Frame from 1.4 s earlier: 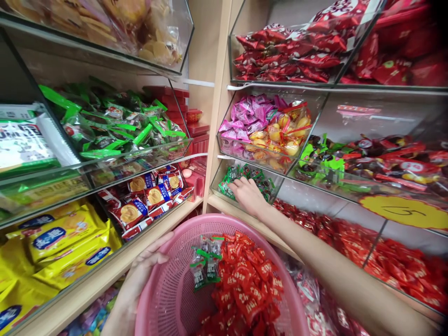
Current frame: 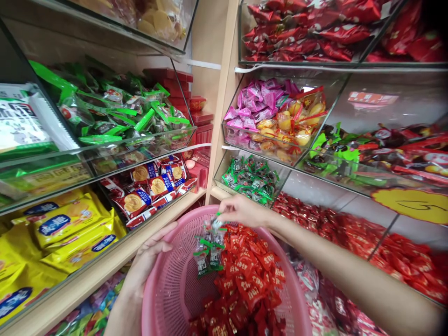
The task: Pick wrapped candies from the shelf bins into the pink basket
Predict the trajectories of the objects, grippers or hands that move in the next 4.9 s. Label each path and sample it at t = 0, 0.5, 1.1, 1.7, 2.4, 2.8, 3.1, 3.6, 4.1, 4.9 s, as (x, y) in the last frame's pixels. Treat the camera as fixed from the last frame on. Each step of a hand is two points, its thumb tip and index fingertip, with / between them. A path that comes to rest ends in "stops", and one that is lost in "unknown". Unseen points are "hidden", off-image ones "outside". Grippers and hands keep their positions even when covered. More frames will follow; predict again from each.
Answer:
green-edged wrapped candy: (218, 224) (208, 236) (204, 251) hidden hidden hidden hidden hidden hidden hidden
green-edged wrapped candy: hidden hidden hidden hidden (253, 173) (237, 193) (228, 212) (210, 227) stops
right hand: (218, 217)/(224, 218) (213, 243)/(214, 245) (210, 258)/(209, 261) (216, 226)/(218, 227) (257, 174)/(255, 177) (249, 192)/(250, 197) (235, 212)/(238, 218) (213, 235)/(212, 235) (243, 186)/(247, 185) (258, 183)/(256, 180)

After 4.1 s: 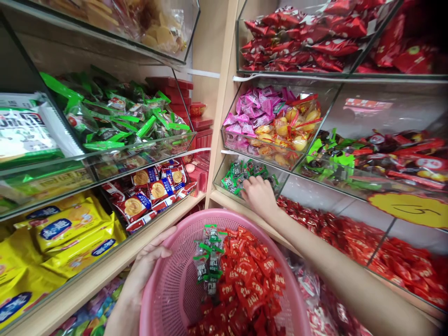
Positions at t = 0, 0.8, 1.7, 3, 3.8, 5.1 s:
green-edged wrapped candy: hidden hidden (252, 180) (208, 264) stops
green-edged wrapped candy: hidden hidden hidden hidden (258, 184) (222, 231)
right hand: (242, 190)/(245, 188) (256, 187)/(254, 183) (254, 188)/(254, 184) (213, 273)/(208, 256) (260, 192)/(260, 195) (231, 230)/(232, 231)

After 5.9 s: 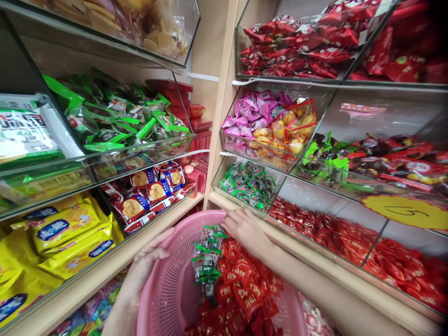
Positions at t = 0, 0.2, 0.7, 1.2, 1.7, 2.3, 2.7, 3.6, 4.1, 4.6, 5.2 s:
green-edged wrapped candy: hidden hidden hidden hidden (237, 184) (226, 217) (222, 244) (220, 242) hidden hidden hidden
right hand: (226, 224)/(227, 224) (241, 191)/(238, 191) (237, 193)/(234, 190) (236, 192)/(233, 191) (237, 183)/(236, 186) (238, 219)/(237, 220) (233, 258)/(228, 258) (221, 262)/(222, 256) (244, 176)/(246, 174) (247, 177)/(248, 179) (243, 193)/(243, 197)

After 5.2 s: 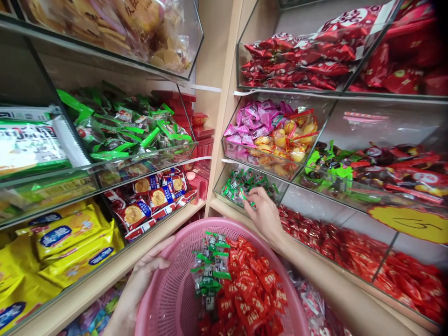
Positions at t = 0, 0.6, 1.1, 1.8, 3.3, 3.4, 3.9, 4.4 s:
green-edged wrapped candy: (247, 200) (222, 234) (220, 240) (218, 234) (217, 236) (216, 235) hidden hidden
green-edged wrapped candy: hidden hidden hidden hidden (252, 187) (252, 192) (221, 264) (214, 272)
right hand: (245, 201)/(245, 205) (232, 231)/(232, 239) (227, 232)/(229, 240) (220, 226)/(223, 231) (259, 174)/(256, 178) (257, 178)/(256, 182) (230, 264)/(226, 264) (222, 272)/(216, 271)

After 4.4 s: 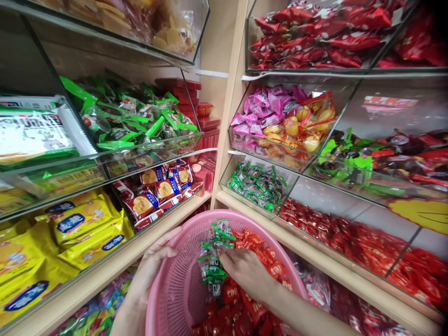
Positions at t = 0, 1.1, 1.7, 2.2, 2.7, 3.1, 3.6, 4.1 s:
green-edged wrapped candy: (221, 260) (228, 268) (228, 268) (228, 268) (228, 269) hidden hidden hidden
green-edged wrapped candy: hidden hidden hidden hidden hidden (261, 177) (207, 233) (200, 232)
right hand: (228, 261)/(223, 260) (238, 210)/(240, 213) (259, 184)/(258, 182) (262, 184)/(259, 182) (262, 184)/(260, 183) (263, 177)/(262, 176) (206, 223)/(209, 229) (206, 229)/(206, 234)

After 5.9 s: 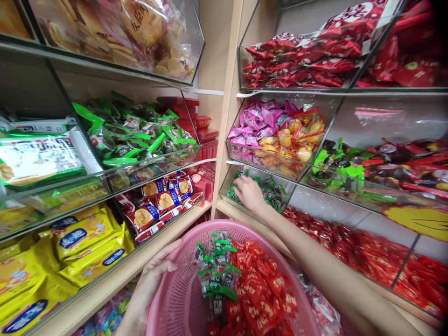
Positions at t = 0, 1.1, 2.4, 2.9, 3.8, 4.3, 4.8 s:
green-edged wrapped candy: (234, 190) (234, 201) (203, 249) hidden hidden hidden hidden
green-edged wrapped candy: hidden hidden hidden hidden (248, 184) (233, 254) (227, 259)
right hand: (235, 188)/(234, 185) (229, 209)/(231, 199) (206, 255)/(204, 246) (243, 185)/(244, 181) (250, 184)/(249, 183) (236, 241)/(239, 246) (231, 248)/(232, 253)

